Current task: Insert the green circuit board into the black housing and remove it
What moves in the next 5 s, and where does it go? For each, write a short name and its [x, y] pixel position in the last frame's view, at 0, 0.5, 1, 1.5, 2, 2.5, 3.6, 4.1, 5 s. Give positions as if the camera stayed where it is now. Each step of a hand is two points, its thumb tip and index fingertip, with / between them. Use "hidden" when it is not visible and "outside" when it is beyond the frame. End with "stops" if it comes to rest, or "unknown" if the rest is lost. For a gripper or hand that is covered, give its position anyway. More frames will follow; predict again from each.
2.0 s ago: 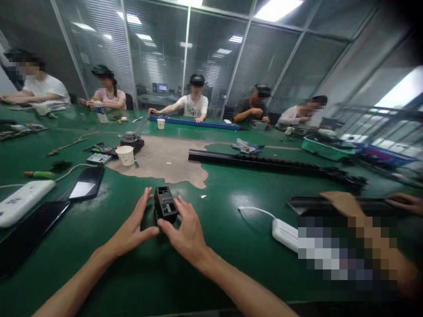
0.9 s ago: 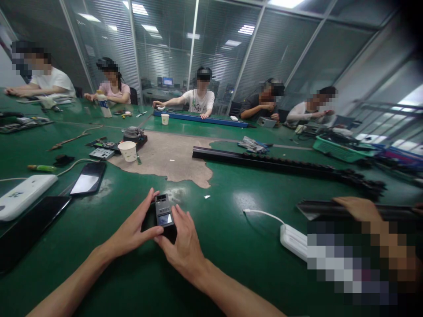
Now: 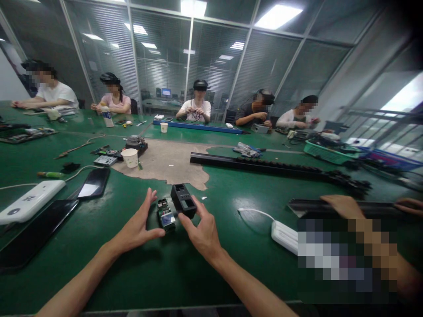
black plastic housing: [183, 201] [189, 214] [187, 210] [171, 204] [165, 211] [165, 213] [188, 213] [188, 210] [164, 211]
right hand: [182, 214]/[188, 195] [186, 228]/[193, 208] [184, 226]/[193, 206] [167, 216]/[172, 200] [161, 227]/[172, 205] [161, 231]/[172, 207] [186, 230]/[196, 209] [186, 224]/[192, 207] [162, 230]/[171, 209]

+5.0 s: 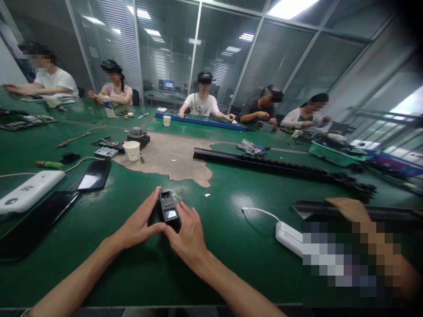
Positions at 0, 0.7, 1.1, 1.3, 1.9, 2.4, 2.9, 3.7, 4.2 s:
black plastic housing: [169, 208] [169, 206] [193, 199] [195, 208] [193, 209] [189, 201] [171, 201] [171, 207] [171, 205]
right hand: [166, 227]/[176, 205] [166, 225]/[176, 203] [189, 216]/[197, 196] [193, 222]/[199, 204] [189, 228]/[202, 203] [188, 219]/[194, 201] [168, 218]/[176, 198] [165, 229]/[177, 200] [168, 220]/[176, 197]

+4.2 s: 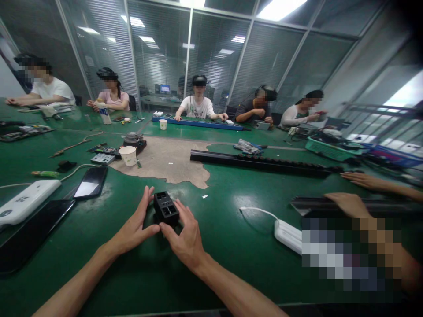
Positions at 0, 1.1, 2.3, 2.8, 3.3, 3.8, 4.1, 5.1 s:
black plastic housing: [166, 209] [188, 216] [163, 213] [164, 212] [182, 201] [192, 207] [192, 206] [167, 203]
left hand: [159, 225]/[148, 189] [164, 228]/[149, 192] [157, 233]/[149, 192] [160, 224]/[155, 194] [157, 219]/[149, 189] [158, 220]/[149, 190] [157, 220]/[148, 189] [156, 227]/[145, 191]
right hand: [163, 224]/[171, 201] [185, 234]/[196, 213] [158, 232]/[166, 207] [164, 230]/[172, 206] [178, 215]/[191, 196] [189, 220]/[199, 203] [190, 222]/[204, 202] [165, 217]/[171, 198]

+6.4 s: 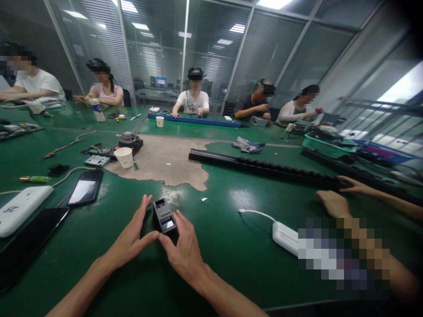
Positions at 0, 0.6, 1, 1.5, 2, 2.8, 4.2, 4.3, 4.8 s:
black plastic housing: [165, 217] [190, 213] [190, 211] [188, 211] [168, 212] [166, 219] [183, 209] [183, 210] [171, 210]
right hand: [164, 236]/[172, 212] [191, 228]/[197, 210] [188, 230]/[201, 207] [189, 225]/[195, 208] [167, 227]/[172, 206] [165, 241]/[177, 213] [182, 230]/[192, 208] [181, 230]/[194, 206] [171, 228]/[177, 208]

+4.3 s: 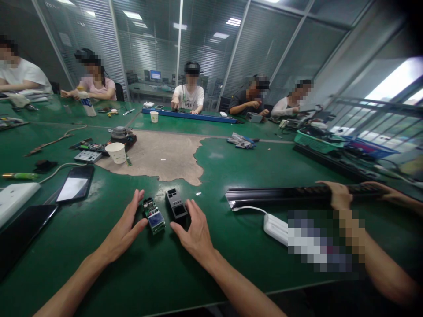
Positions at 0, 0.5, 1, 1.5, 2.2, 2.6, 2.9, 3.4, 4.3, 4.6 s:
black plastic housing: [176, 204] [163, 204] [149, 209] [150, 214] [158, 205] [177, 198] [177, 198] [179, 193] [163, 192] [150, 197]
green circuit board with small display: [153, 216] [153, 216] hidden hidden hidden [159, 219] [163, 214] [159, 201] [149, 203] hidden
left hand: [146, 217]/[138, 192] [146, 221]/[136, 192] [144, 226]/[130, 192] [150, 230]/[134, 192] [154, 234]/[134, 192] [159, 239]/[140, 194] [165, 225]/[145, 186] [161, 213]/[146, 178] [153, 215]/[136, 179] [149, 221]/[131, 179]
right hand: [174, 224]/[187, 200] [163, 222]/[169, 202] [148, 227]/[155, 205] [150, 236]/[161, 204] [159, 226]/[166, 201] [177, 209]/[180, 194] [178, 212]/[184, 197] [179, 205]/[186, 190] [163, 203]/[168, 191] [149, 211]/[157, 194]

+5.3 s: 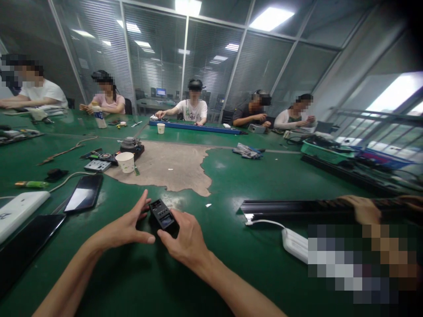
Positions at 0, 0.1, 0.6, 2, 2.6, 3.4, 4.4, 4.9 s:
black plastic housing: [163, 217] [163, 218] [170, 203] [168, 213] [163, 211] [166, 217] [186, 201] [186, 206]
left hand: [152, 235]/[147, 192] [153, 235]/[148, 192] [154, 228]/[147, 190] [154, 231]/[148, 193] [156, 232]/[151, 193] [154, 226]/[153, 194] [152, 231]/[155, 196] [151, 230]/[155, 196]
right hand: [162, 232]/[167, 213] [160, 237]/[169, 211] [172, 219]/[175, 202] [169, 229]/[176, 206] [165, 230]/[171, 207] [167, 238]/[174, 213] [188, 211]/[192, 199] [187, 219]/[196, 200]

